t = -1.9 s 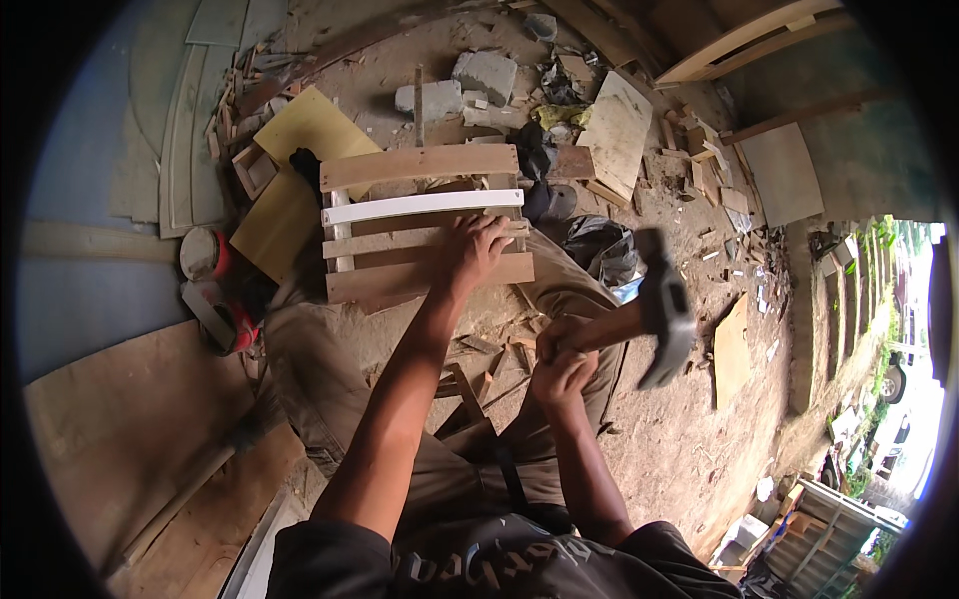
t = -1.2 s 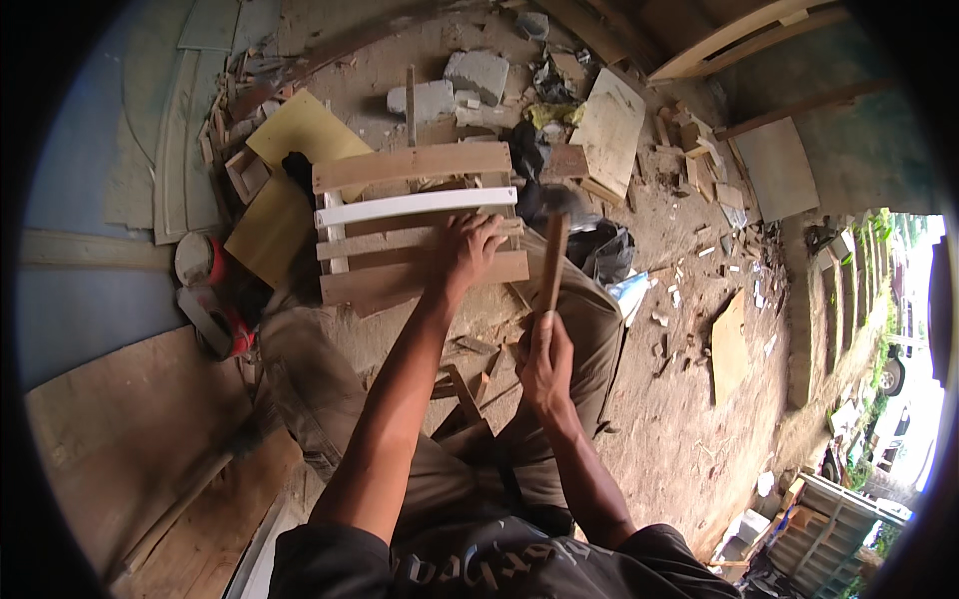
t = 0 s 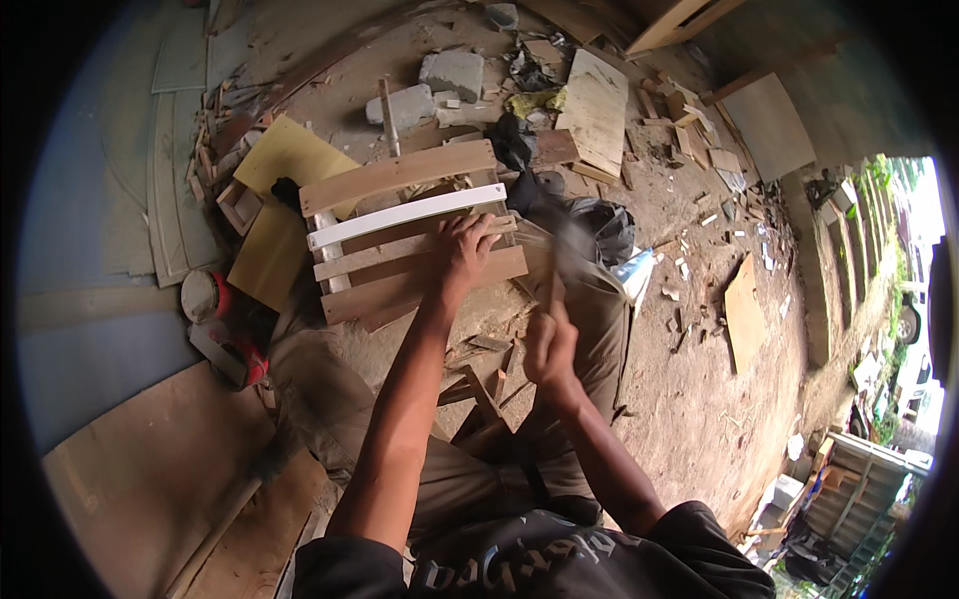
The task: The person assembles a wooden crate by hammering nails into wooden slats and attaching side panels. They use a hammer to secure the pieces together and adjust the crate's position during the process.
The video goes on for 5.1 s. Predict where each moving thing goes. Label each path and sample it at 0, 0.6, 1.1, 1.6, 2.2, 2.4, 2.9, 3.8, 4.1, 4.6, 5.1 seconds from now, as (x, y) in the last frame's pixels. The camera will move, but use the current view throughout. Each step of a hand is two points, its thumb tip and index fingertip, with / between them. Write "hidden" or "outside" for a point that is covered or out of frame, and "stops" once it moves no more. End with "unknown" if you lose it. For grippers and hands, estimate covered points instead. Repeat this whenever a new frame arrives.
claw hammer with wooden handle: (559, 280) (530, 245) (537, 293) (572, 236) (534, 272) (551, 245) (564, 291) (573, 296) (576, 294) (568, 289) (555, 285)
left hand: (496, 237)/(490, 215) (497, 233)/(489, 212) (496, 234)/(490, 213) (495, 232)/(483, 213) (498, 232)/(486, 213) (495, 229)/(483, 211) (507, 246)/(497, 225) (496, 249)/(484, 224) (479, 281)/(469, 249) (460, 293)/(433, 250) (454, 293)/(430, 256)
right hand: (548, 325)/(537, 330) (535, 294)/(529, 320) (535, 337)/(528, 356) (558, 306)/(542, 315) (536, 319)/(528, 339) (554, 291)/(540, 319) (551, 335)/(536, 356) (561, 341)/(551, 358) (565, 334)/(552, 354) (555, 327)/(549, 346) (546, 327)/(543, 347)

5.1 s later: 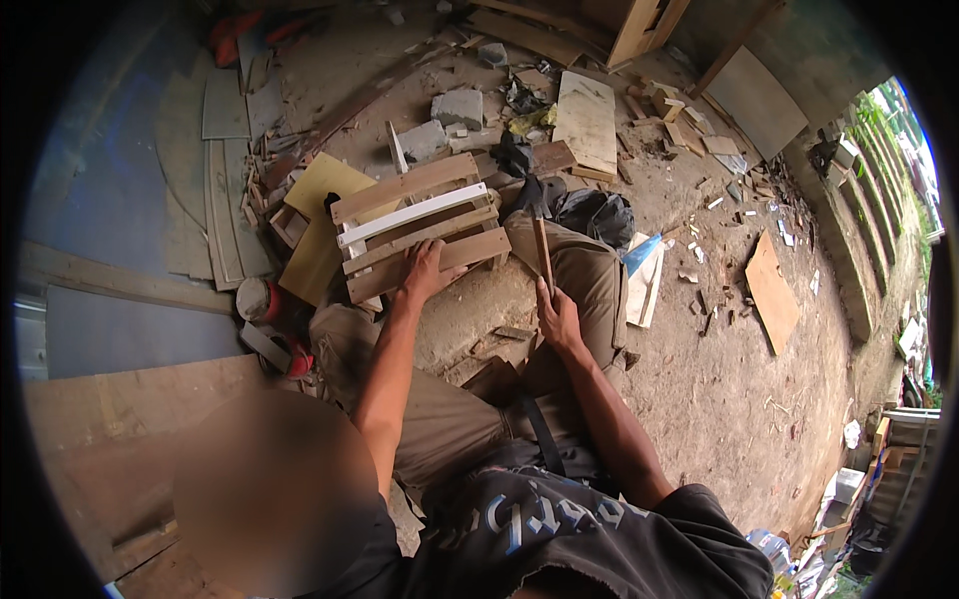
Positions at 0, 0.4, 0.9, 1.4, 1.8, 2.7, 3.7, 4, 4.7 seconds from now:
claw hammer with wooden handle: (542, 247) (531, 242) (514, 239) (511, 239) (520, 243) (507, 240) (511, 257) (517, 243) (539, 227)
left hand: (463, 268)/(442, 241) (468, 226)/(454, 210) (479, 230)/(463, 215) (479, 230)/(463, 219) (484, 228)/(468, 220) (482, 231)/(468, 220) (479, 228)/(464, 219) stops
right hand: (539, 283)/(542, 305) (535, 281)/(533, 304) (524, 266)/(525, 292) (522, 266)/(524, 292) (524, 274)/(532, 295) (522, 272)/(527, 301) (520, 286)/(529, 313) (523, 276)/(522, 305) (541, 260)/(536, 290)

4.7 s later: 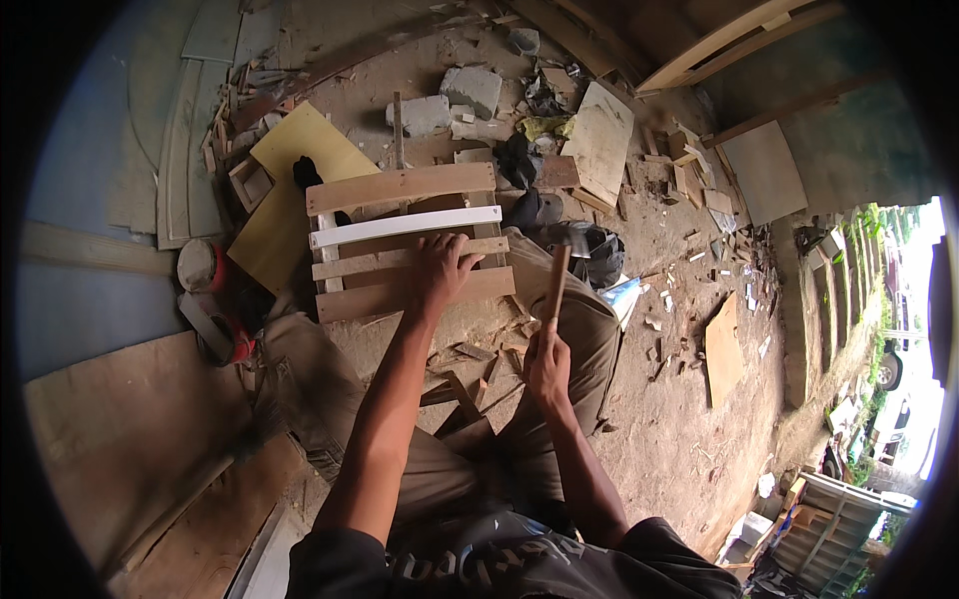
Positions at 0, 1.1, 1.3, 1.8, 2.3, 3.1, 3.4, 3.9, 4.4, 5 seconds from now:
claw hammer with wooden handle: (556, 285) (531, 277) (526, 288) (533, 295) (523, 295) (525, 296) (507, 288) (434, 247) (429, 247) (431, 239)
slatted wooden crate: (408, 240) (407, 241) (413, 242) (404, 225) (412, 222) (413, 222) (417, 222) (413, 222) (413, 224) (400, 239)
left hand: (481, 255)/(464, 238) (479, 259)/(463, 240) (485, 258)/(469, 238) (319, 260)/(307, 250) (321, 260)/(318, 261) (321, 259)/(316, 260) (323, 258)/(319, 260) (321, 258)/(317, 260) (323, 263)/(318, 265) (492, 277)/(484, 254)
right hand: (551, 325)/(535, 352) (529, 317)/(523, 347) (523, 324)/(518, 353) (516, 316)/(519, 341) (508, 319)/(513, 341) (505, 323)/(513, 347) (503, 328)/(507, 341) (436, 301)/(447, 290) (429, 317)/(454, 283) (534, 301)/(564, 281)

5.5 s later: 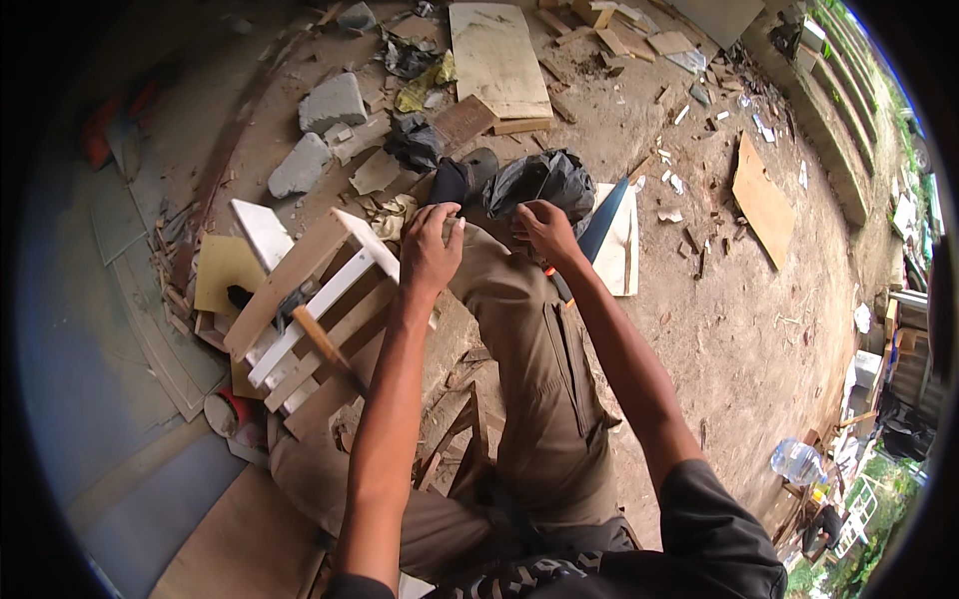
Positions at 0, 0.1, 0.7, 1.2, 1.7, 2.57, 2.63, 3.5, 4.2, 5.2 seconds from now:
black plastic bag: (541, 184) (541, 184) (569, 188) (552, 187) (558, 188) (560, 209) (561, 208) (555, 218) (560, 208) (560, 208)
left hand: (467, 220)/(463, 206) (477, 212)/(472, 200) (468, 205)/(463, 197) (464, 207)/(460, 200) (471, 208)/(466, 199) (477, 208)/(471, 201) (476, 208)/(470, 201) (472, 207)/(466, 205) (472, 202)/(470, 201) (349, 428)/(349, 415)
right hand: (526, 209)/(525, 214) (530, 217)/(528, 218) (550, 207)/(578, 188) (547, 218)/(548, 217) (551, 182)/(554, 171) (552, 197)/(549, 204) (555, 199)/(548, 201) (541, 215)/(540, 209) (601, 195)/(595, 194) (357, 412)/(348, 397)

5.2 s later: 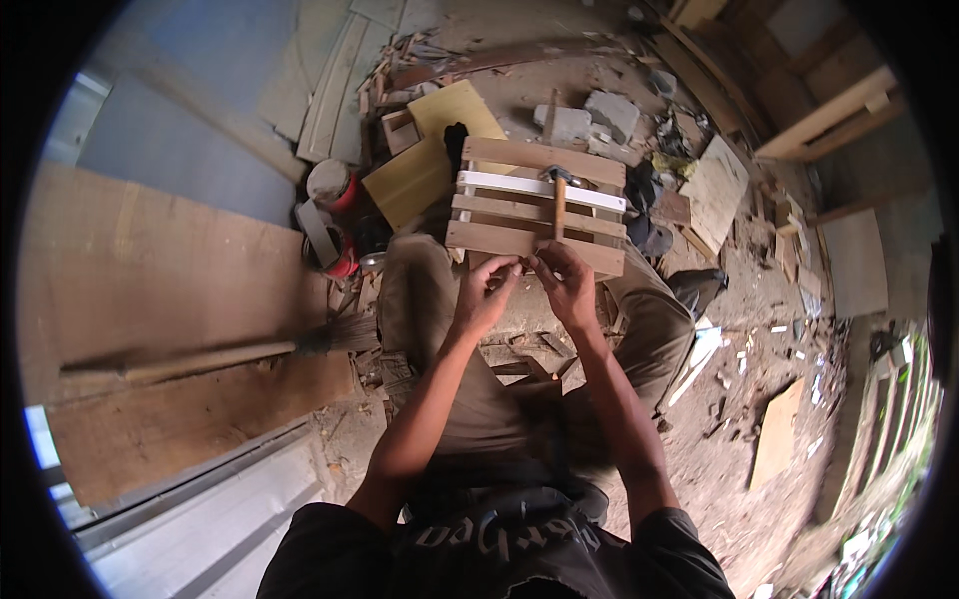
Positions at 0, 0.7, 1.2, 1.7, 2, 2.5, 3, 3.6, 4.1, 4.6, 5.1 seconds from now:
small metal nail: (524, 262) (474, 196) (468, 198) (470, 199) (466, 199) stops
left hand: (517, 265)/(517, 261) (461, 207)/(462, 205) (467, 211)/(467, 210) (465, 209)/(465, 206) (464, 209)/(461, 210) (464, 208)/(461, 209) (463, 209)/(460, 209) (463, 209)/(460, 201) (462, 206)/(457, 201) stops
right hand: (538, 262)/(542, 248) (479, 196)/(490, 191) (472, 199)/(481, 193) (475, 200)/(481, 196) (473, 201)/(478, 197) (473, 197)/(476, 195) (473, 197)/(477, 194) (470, 198)/(469, 197) (467, 195)/(465, 196) (471, 204)/(476, 189) (549, 237)/(572, 222)

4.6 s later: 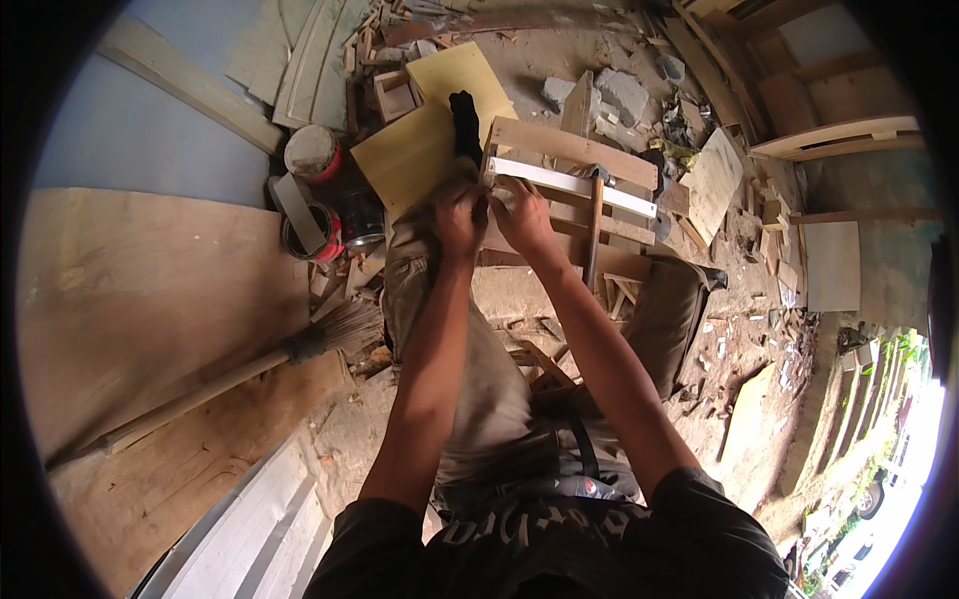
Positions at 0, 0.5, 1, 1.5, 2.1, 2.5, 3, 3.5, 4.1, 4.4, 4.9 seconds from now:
claw hammer with wooden handle: (595, 217) (594, 202) (591, 200) (511, 209) (537, 203) (505, 165) stops
small metal nail: (489, 195) (484, 191) (481, 190) (480, 192) (485, 192) (481, 189) (456, 175) (468, 175) (473, 180) (476, 182) (479, 187)
left hand: (484, 196)/(484, 189) (483, 190)/(480, 186) (479, 190)/(476, 186) (479, 193)/(477, 187) (483, 193)/(478, 188) (480, 193)/(476, 186) (466, 185)/(462, 178) (474, 186)/(470, 180) (478, 188)/(474, 186) stops
right hand: (497, 197)/(504, 180) (575, 236)/(599, 222) (574, 236)/(592, 220) (517, 257)/(523, 238) (530, 244)/(547, 224) (516, 200)/(527, 181) stops

